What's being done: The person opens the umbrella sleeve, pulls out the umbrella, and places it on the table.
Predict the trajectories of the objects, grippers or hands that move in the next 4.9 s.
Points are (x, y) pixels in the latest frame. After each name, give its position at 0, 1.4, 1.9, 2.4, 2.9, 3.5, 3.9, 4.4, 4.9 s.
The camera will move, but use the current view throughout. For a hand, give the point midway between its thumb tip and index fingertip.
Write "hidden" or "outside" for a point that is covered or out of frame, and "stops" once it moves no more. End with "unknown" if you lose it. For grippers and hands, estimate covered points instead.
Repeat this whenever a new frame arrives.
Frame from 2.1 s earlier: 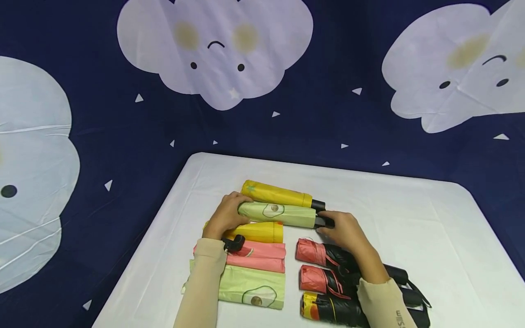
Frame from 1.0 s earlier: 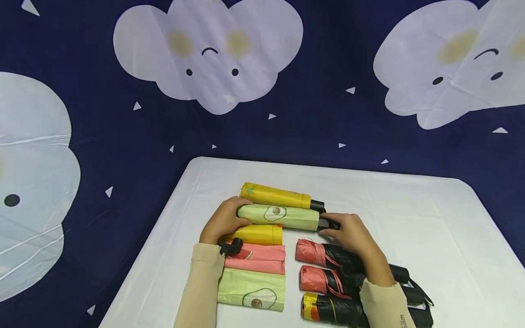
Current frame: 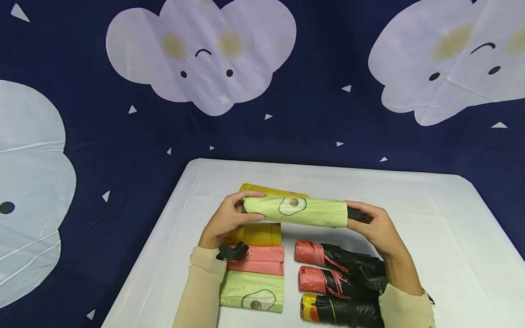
green avocado umbrella sleeve: (295, 210) (279, 208) (272, 208) (266, 211) (253, 210) (244, 211) (244, 213) stops
black folded umbrella with yellow tip: (355, 214) (345, 212) (348, 214) (354, 218) (355, 221) (359, 232) (354, 235) (350, 241) (342, 239)
left hand: (264, 206) (249, 206) (244, 206) (238, 207) (227, 205) (224, 206) (224, 211) (222, 214) (228, 205)
right hand: (344, 214) (359, 215) (381, 217) (398, 224) (398, 226) (398, 233) (391, 237) (383, 244) (384, 234)

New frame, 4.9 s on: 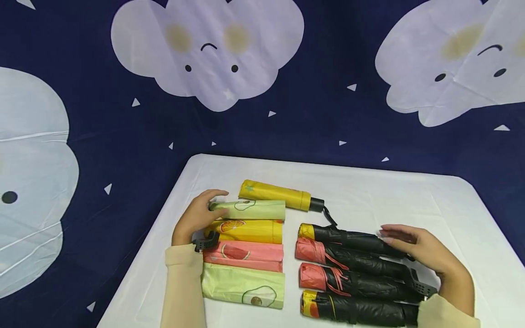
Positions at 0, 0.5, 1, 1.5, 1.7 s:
left hand: (229, 202) (263, 197) (265, 195) (245, 186) (246, 186)
right hand: (385, 233) (345, 212) (312, 201) stops

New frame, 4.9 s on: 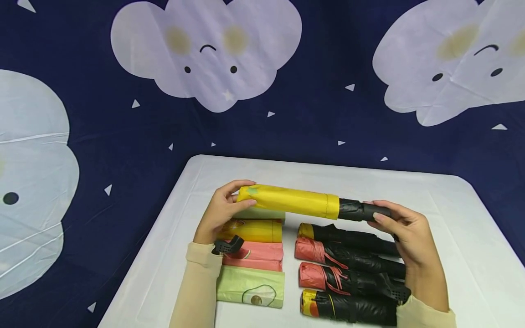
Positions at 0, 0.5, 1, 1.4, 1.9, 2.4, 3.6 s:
yellow umbrella sleeve with green leaf print: (290, 201) (285, 201) (277, 202) (271, 199) (266, 199) (259, 197) (236, 188)
black folded umbrella with yellow tip and orange streak: (357, 210) (358, 211) (357, 210) (358, 208) (359, 208) (365, 209) (362, 224)
left hand: (256, 193) (250, 195) (242, 195) (236, 193) (232, 193) (225, 192) (209, 183)
right hand: (376, 210) (386, 209) (393, 210) (404, 210) (413, 212) (420, 213) (404, 226)

